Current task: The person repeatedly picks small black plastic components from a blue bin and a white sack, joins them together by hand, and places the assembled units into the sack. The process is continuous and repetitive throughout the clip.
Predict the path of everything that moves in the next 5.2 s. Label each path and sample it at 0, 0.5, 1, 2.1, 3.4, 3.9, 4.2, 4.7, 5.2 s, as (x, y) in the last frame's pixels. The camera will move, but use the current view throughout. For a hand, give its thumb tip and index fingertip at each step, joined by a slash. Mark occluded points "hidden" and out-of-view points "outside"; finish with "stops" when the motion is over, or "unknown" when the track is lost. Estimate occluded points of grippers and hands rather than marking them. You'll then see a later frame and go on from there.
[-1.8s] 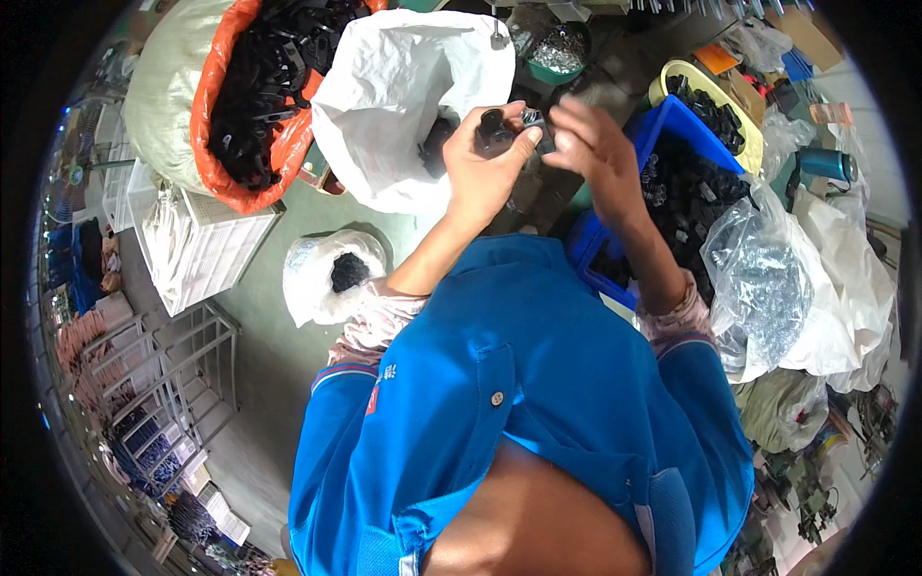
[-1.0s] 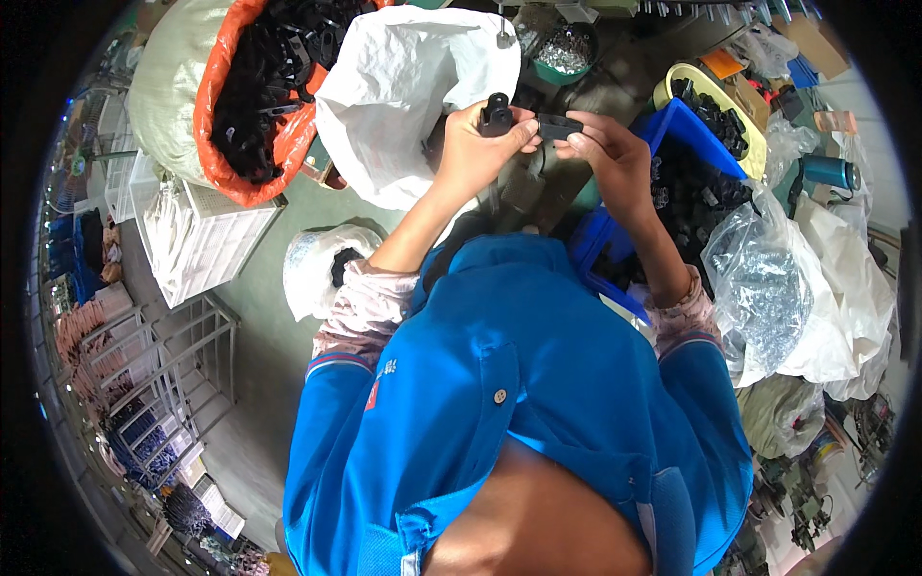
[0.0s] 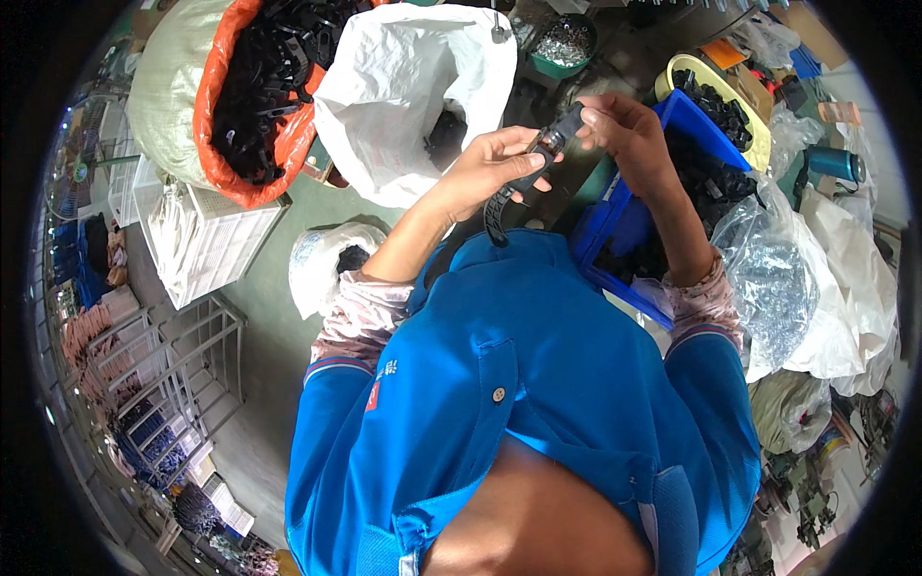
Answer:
curved black plastic handle: (521, 171) (537, 163) (548, 163) (493, 99) (491, 38) (483, 35) (481, 34) hidden hidden
small black plastic block: (569, 122) (561, 135) (571, 146) (511, 90) hidden hidden hidden hidden hidden
black plastic lever: hidden hidden hidden (543, 82) (541, 42) (528, 40) (517, 31) hidden hidden
left hand: (544, 161)/(553, 146) (555, 153)/(557, 141) (562, 153)/(545, 159) (505, 121)/(482, 126) (488, 54)/(505, 26) (468, 48)/(472, 36) (467, 50)/(470, 37) (320, 95)/(321, 82) (279, 84)/(271, 65)
right hand: (587, 116)/(576, 105) (575, 131)/(568, 123) (596, 147)/(580, 137) (559, 85)/(547, 69) (537, 57)/(542, 40) (573, 64)/(584, 50) (586, 83)/(588, 69) (614, 62)/(616, 56) (535, 55)/(533, 40)

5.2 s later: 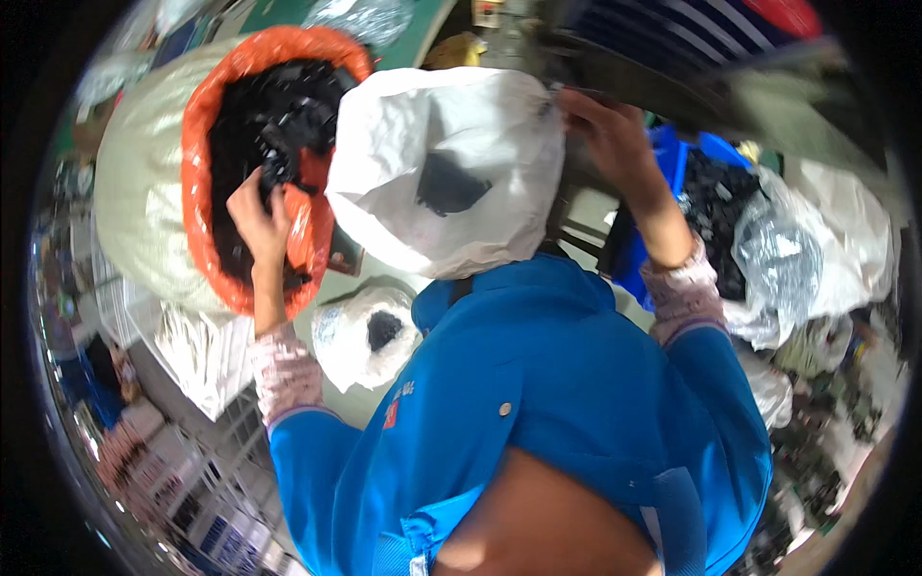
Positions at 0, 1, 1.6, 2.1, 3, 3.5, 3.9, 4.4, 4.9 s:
curved black plastic handle: (271, 176) (622, 212) (622, 215) (666, 204) (657, 219) (606, 207) (578, 205) (575, 189) (603, 245)
small black plastic block: hidden hidden (645, 225) (678, 214) (678, 229) (639, 207) (629, 196) (629, 180) (640, 181)
small metal spring: hidden hidden hidden (688, 221) (693, 228) (639, 196) (612, 194) (616, 187) (628, 201)
left hand: (275, 188)/(259, 168) (646, 228)/(645, 212) (644, 228)/(643, 212) (684, 221)/(677, 204) (677, 242)/(679, 222) (641, 216)/(633, 194) (610, 206)/(603, 201) (607, 199)/(598, 184) (621, 230)/(623, 206)
right hand: (562, 111)/(555, 94) (674, 227)/(680, 212) (652, 184)/(652, 174) (696, 225)/(688, 215) (704, 232)/(699, 221) (661, 210)/(652, 191) (646, 202)/(631, 186) (650, 180)/(634, 164) (661, 173)/(646, 160)

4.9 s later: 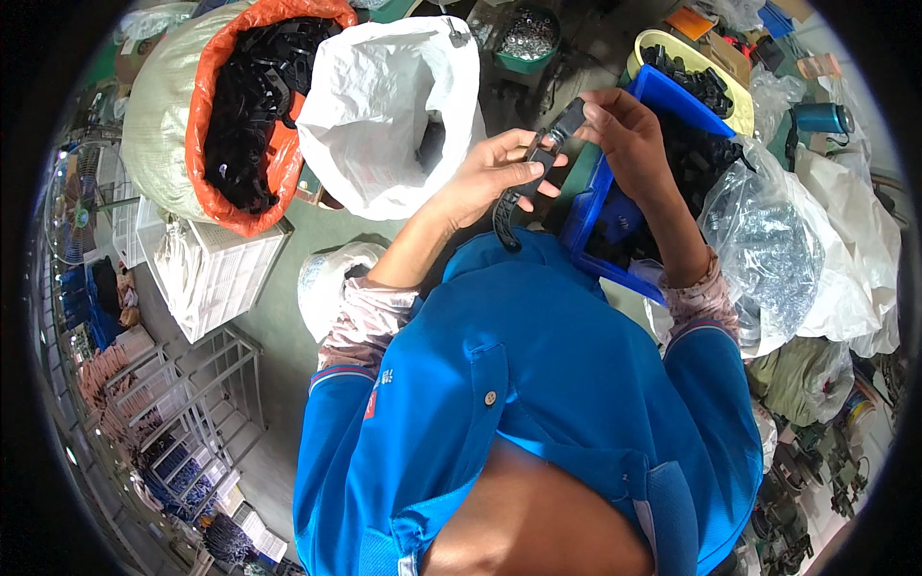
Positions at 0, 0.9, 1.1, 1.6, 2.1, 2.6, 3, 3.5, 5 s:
curved black plastic handle: (521, 180) (545, 148) (553, 145) (505, 159) (485, 102) (448, 95) (438, 84) (447, 37) hidden
small black plastic block: (571, 118) (564, 130) (573, 132) (519, 140) (502, 95) hidden hidden hidden hidden
black plastic lever: hidden hidden hidden hidden (623, 60) (492, 80) (480, 69) (486, 32) hidden
left hand: (540, 164)/(552, 145) (565, 154)/(559, 134) (567, 147)/(548, 137) (518, 149)/(500, 165) (496, 121)/(472, 129) (451, 118)/(427, 121) (440, 97)/(434, 82) (443, 53)/(451, 23) (317, 61)/(316, 59)
right hand: (592, 108)/(581, 98) (582, 139)/(572, 133) (595, 140)/(579, 127) (702, 67)/(710, 60) (649, 57)/(639, 50) (502, 90)/(496, 73) (482, 81)/(478, 62) (481, 47)/(483, 31) (565, 60)/(570, 56)

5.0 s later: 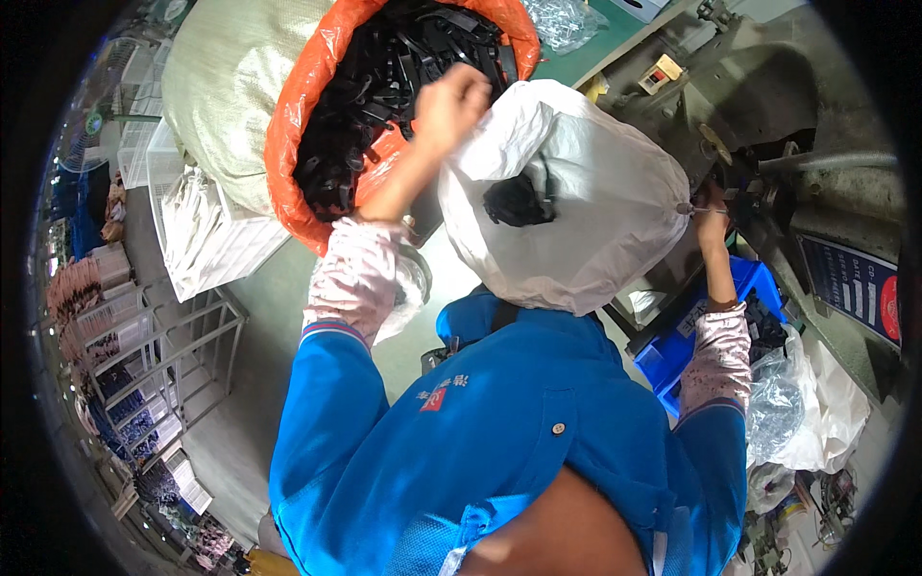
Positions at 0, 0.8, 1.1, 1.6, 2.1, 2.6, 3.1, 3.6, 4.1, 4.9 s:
curved black plastic handle: hidden (338, 110) (476, 140) (681, 308) (697, 325) (702, 332) (702, 323) (708, 343) (675, 318) (659, 286)
small black plastic block: hidden hidden hidden hidden (711, 337) (712, 341) (708, 335) (718, 354) (695, 334) (692, 298)
small metal spring: hidden hidden hidden hidden (708, 329) (713, 349) (708, 363) (726, 361) (712, 337) (683, 292)
left hand: (489, 89)/(485, 84) (357, 109)/(346, 98) (429, 104)/(466, 81) (692, 321)/(694, 311) (707, 344)/(711, 329) (709, 356)/(715, 333) (712, 346)/(710, 329) (711, 370)/(716, 350) (684, 343)/(681, 324) (680, 298)/(677, 290)
right hand: (695, 199)/(697, 193) (689, 198)/(682, 200) (666, 221)/(668, 211) (700, 338)/(700, 335) (705, 348)/(713, 335) (721, 350)/(714, 340) (710, 371)/(713, 357) (729, 371)/(729, 357) (707, 351)/(709, 340) (705, 304)/(700, 289)

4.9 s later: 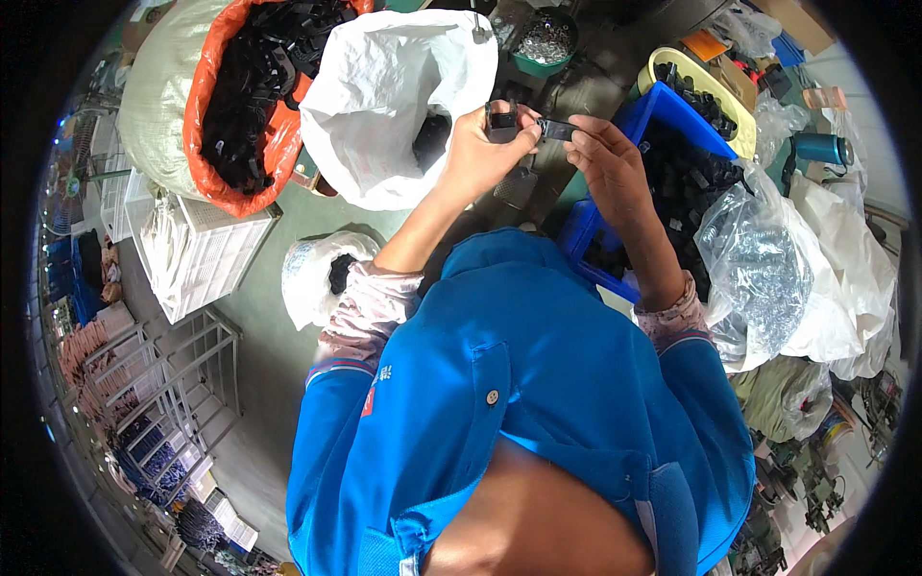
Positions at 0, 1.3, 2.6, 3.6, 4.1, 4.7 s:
curved black plastic handle: (501, 125) (521, 178) (500, 155) (470, 82) (460, 69) (474, 39)
small black plastic block: (559, 131) (566, 124) (515, 141) hidden hidden hidden
small metal spring: (542, 127) (552, 143) hidden hidden hidden hidden
black plastic lever: hidden hidden hidden (521, 79) (512, 69) (523, 43)
left hand: (535, 130)/(530, 125) (546, 174)/(552, 153) (511, 153)/(489, 166) (467, 105)/(442, 101) (453, 85)/(466, 60) (468, 52)/(474, 31)
right hand: (582, 135)/(572, 123) (581, 113)/(574, 104) (665, 70)/(679, 73) (518, 90)/(516, 73) (503, 78)/(503, 63) (510, 56)/(516, 40)

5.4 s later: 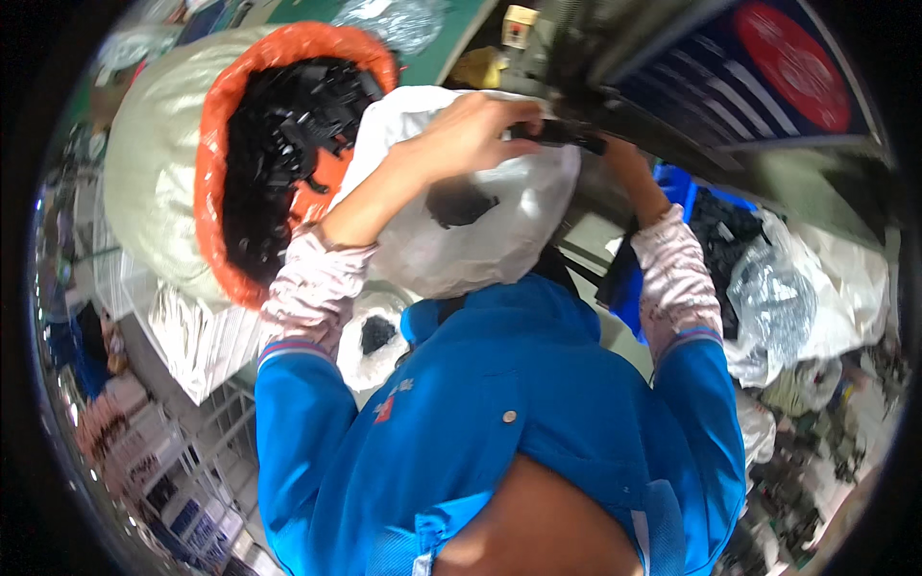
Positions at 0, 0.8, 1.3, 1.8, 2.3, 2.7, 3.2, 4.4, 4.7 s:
curved black plastic handle: hidden hidden (235, 95) (231, 188) (626, 251) (650, 271) (642, 237) (658, 254) (662, 226)
small black plastic block: hidden hidden hidden hidden (660, 288) (664, 298) hidden (671, 265) (681, 247)
left hand: (536, 152)/(532, 130) (322, 77)/(326, 55) (256, 81)/(238, 75) (219, 169)/(232, 160) (645, 271)/(642, 260) (658, 298)/(661, 283) (660, 264)/(658, 251) (673, 276)/(672, 258) (680, 253)/(678, 231)
right hand: (598, 127)/(599, 116) (612, 141)/(608, 134) (580, 138)/(574, 132) (670, 264)/(669, 257) (659, 296)/(661, 283) (674, 308)/(678, 288) (686, 262)/(682, 254) (687, 278)/(699, 258) (687, 273)/(700, 238)

